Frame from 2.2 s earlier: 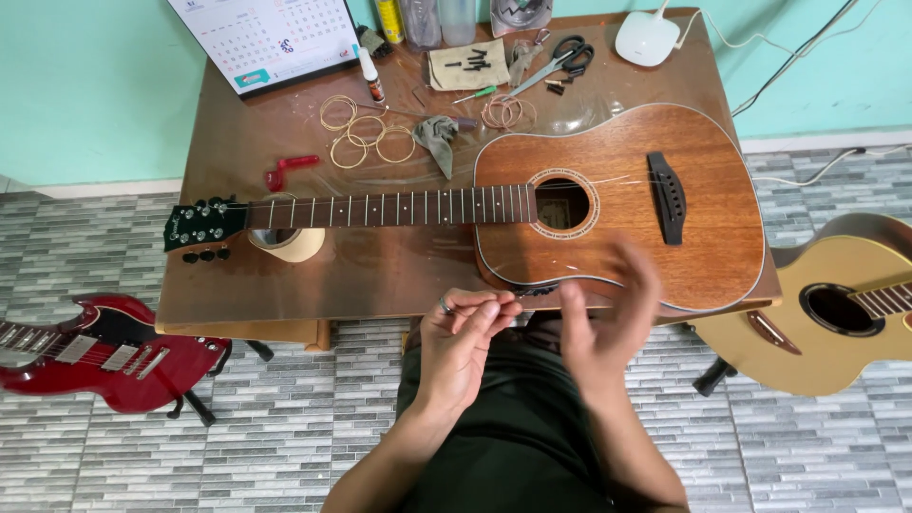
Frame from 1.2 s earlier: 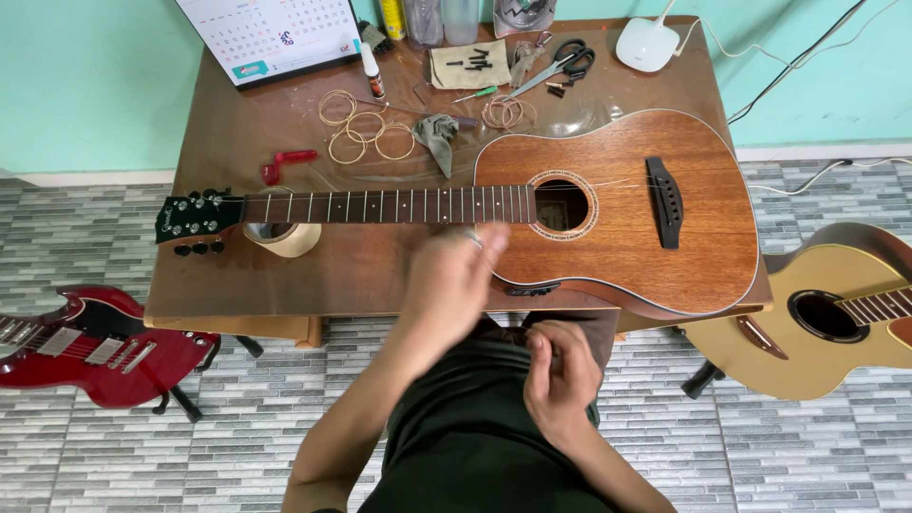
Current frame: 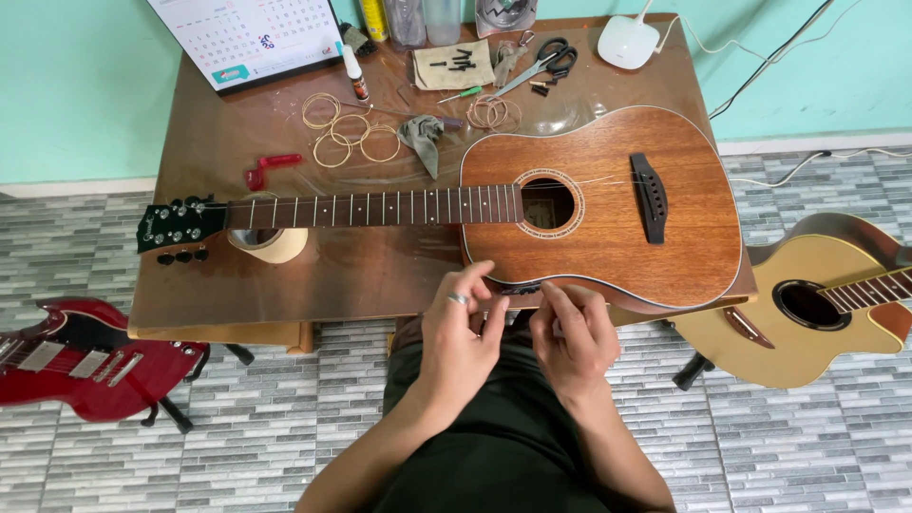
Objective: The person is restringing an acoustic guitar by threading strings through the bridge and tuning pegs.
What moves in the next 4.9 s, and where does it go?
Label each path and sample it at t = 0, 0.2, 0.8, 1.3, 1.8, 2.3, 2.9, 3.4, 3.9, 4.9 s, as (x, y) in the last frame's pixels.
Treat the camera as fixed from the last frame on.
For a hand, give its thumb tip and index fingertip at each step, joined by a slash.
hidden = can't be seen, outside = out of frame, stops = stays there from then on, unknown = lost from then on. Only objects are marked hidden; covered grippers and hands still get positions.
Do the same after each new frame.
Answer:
thin metal guitar string: (522, 289) (524, 290) (516, 296) (513, 300) (515, 315) (513, 329) (520, 317) (512, 328) (520, 314) (514, 314)
left hand: (499, 292)/(501, 272) (510, 296)/(514, 284) (486, 295)/(499, 296) (489, 300)/(495, 299) (501, 308)/(510, 311) (501, 328)/(517, 315) (510, 314)/(519, 318) (506, 321)/(510, 330) (510, 315)/(519, 311) (491, 315)/(511, 310)
right hand: (551, 293)/(542, 284) (552, 297)/(537, 282) (541, 303)/(527, 305) (533, 306)/(524, 303) (517, 311)/(513, 312) (530, 312)/(518, 312) (536, 310)/(525, 315) (518, 328)/(515, 326) (533, 315)/(527, 318) (527, 308)/(521, 316)

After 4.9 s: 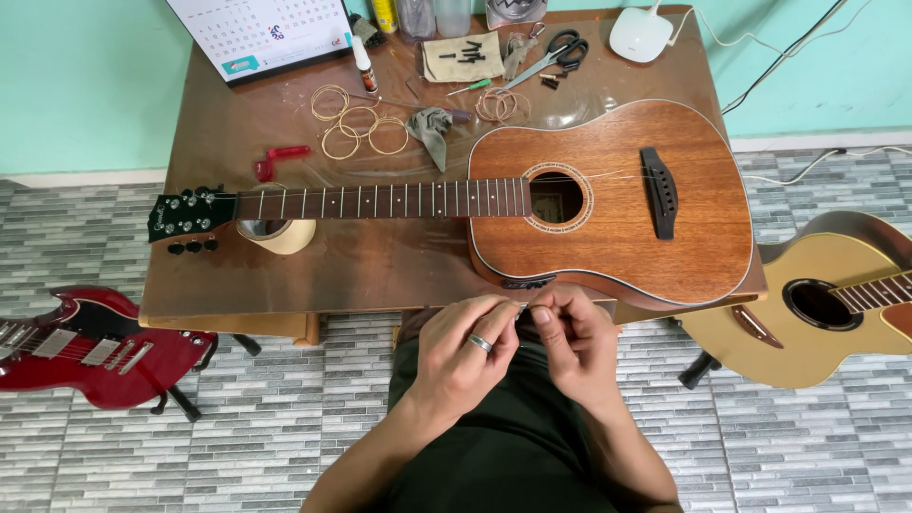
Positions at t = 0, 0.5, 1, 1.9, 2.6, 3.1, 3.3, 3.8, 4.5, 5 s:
thin metal guitar string: (524, 309) (530, 334) (522, 312) (503, 272) (508, 293) (502, 279) (499, 270) (507, 296) (495, 279) (484, 264)
left hand: (502, 310)/(522, 305) (522, 334)/(522, 323) (518, 309)/(520, 309) (429, 265)/(443, 298) (485, 286)/(503, 319) (477, 282)/(497, 299) (449, 268)/(470, 281) (503, 292)/(514, 322) (480, 265)/(484, 295) (440, 248)/(446, 275)
right hand: (537, 304)/(532, 312) (541, 310)/(532, 319) (532, 310)/(523, 315) (550, 292)/(539, 277) (518, 294)/(505, 292) (523, 284)/(508, 269) (557, 282)/(544, 256) (507, 315)/(507, 300) (509, 291)/(497, 274) (549, 275)/(534, 258)

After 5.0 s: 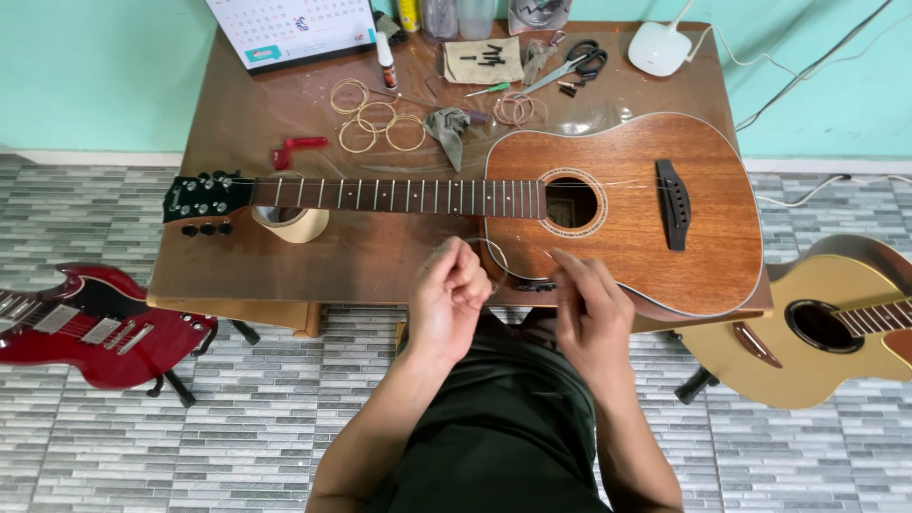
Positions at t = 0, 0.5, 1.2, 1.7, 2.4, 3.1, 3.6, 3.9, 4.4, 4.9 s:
thin metal guitar string: (499, 259) (517, 288) (526, 272) (525, 270) (511, 264) (515, 280) (522, 274) (515, 265) (516, 270) (519, 283)
left hand: (455, 241)/(460, 268) (513, 277)/(519, 306) (500, 259)/(500, 285) (493, 261)/(498, 287) (481, 246)/(499, 275) (486, 251)/(501, 278) (492, 247)/(505, 275) (467, 241)/(485, 267) (476, 244)/(491, 273) (485, 269)/(507, 286)
right hand: (562, 274)/(549, 255) (506, 328)/(518, 337) (546, 269)/(534, 281) (558, 260)/(549, 250) (522, 295)/(521, 280) (524, 313)/(502, 317) (522, 316)/(516, 292) (533, 296)/(526, 281) (540, 294)/(541, 287) (520, 300)/(531, 284)

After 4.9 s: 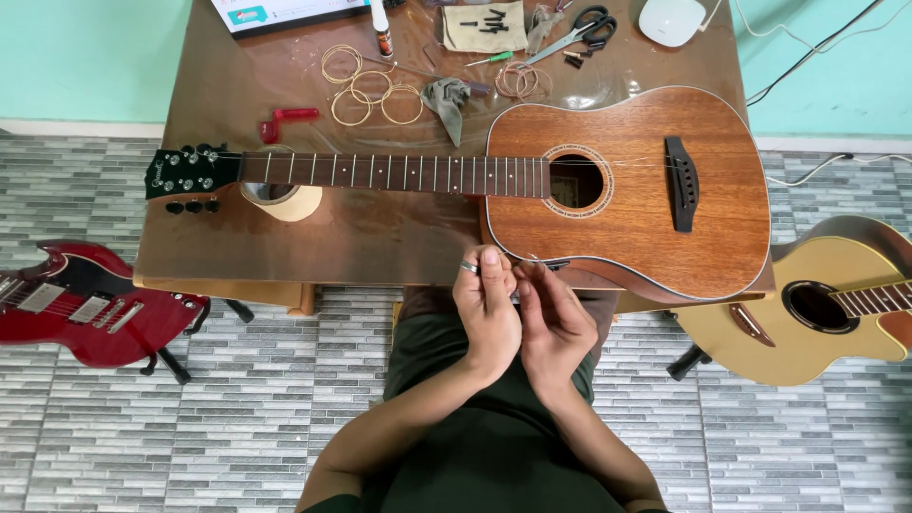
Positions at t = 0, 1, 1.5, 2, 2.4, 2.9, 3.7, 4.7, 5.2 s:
thin metal guitar string: (524, 265) (516, 255) (524, 278) (519, 277) (520, 281) (528, 272) (520, 275) (529, 103) (412, 109)
left hand: (489, 251)/(511, 269) (469, 240)/(491, 263) (484, 251)/(504, 271) (484, 258)/(502, 274) (479, 256)/(500, 275) (485, 257)/(506, 276) (477, 244)/(495, 266) (483, 164)/(486, 158) (368, 157)/(373, 154)
right hand: (524, 283)/(536, 267) (535, 278)/(540, 272) (517, 308)/(530, 291) (515, 289)/(522, 280) (530, 291)/(528, 285) (534, 287)/(533, 281) (530, 295)/(540, 284) (599, 51)/(597, 56) (607, 43)/(606, 51)

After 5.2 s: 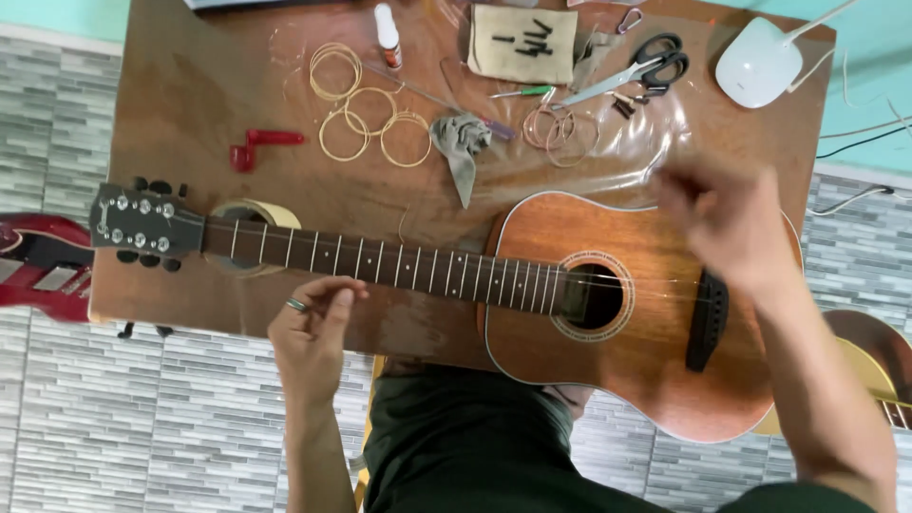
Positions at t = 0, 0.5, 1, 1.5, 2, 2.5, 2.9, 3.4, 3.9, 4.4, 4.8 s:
thin metal guitar string: (406, 235) (466, 312) (469, 309) (267, 250) (165, 193) (159, 201) (159, 202) (159, 203) (150, 206) (152, 201) (145, 210)
left hand: (347, 291)/(354, 285) (256, 335)/(259, 329) (265, 326)/(268, 322) (138, 257)/(129, 250) (148, 207)/(151, 195) (137, 200)/(144, 206) (134, 199)/(143, 206) (129, 204)/(139, 212) (136, 218)/(138, 225) (146, 193)/(127, 208) (100, 215)/(97, 201)
right hand: (660, 183)/(657, 189) (668, 318)/(691, 309) (682, 306)/(674, 305) (395, 239)/(399, 232) (174, 210)/(178, 195) (170, 203)/(166, 204) (169, 205)/(162, 210) (171, 204)/(162, 203) (159, 207)/(158, 203) (155, 204)/(156, 214) (169, 210)/(171, 215)

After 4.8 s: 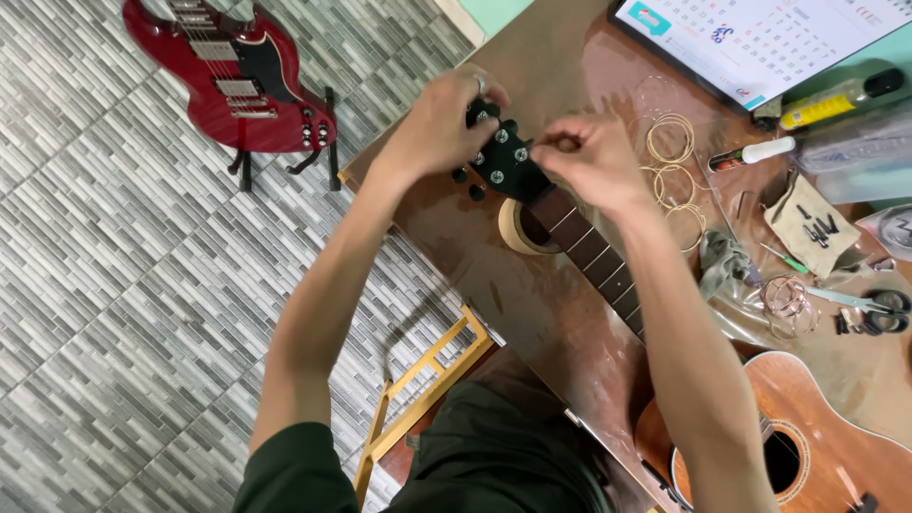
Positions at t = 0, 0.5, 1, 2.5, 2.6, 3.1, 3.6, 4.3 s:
thin metal guitar string: (524, 143) (709, 468) outside outside outside outside outside outside
left hand: (492, 121)/(503, 110) (715, 471)/(730, 477) outside outside outside outside outside outside
right hand: (534, 154)/(536, 161) (701, 461)/(709, 463) outside outside outside outside outside outside

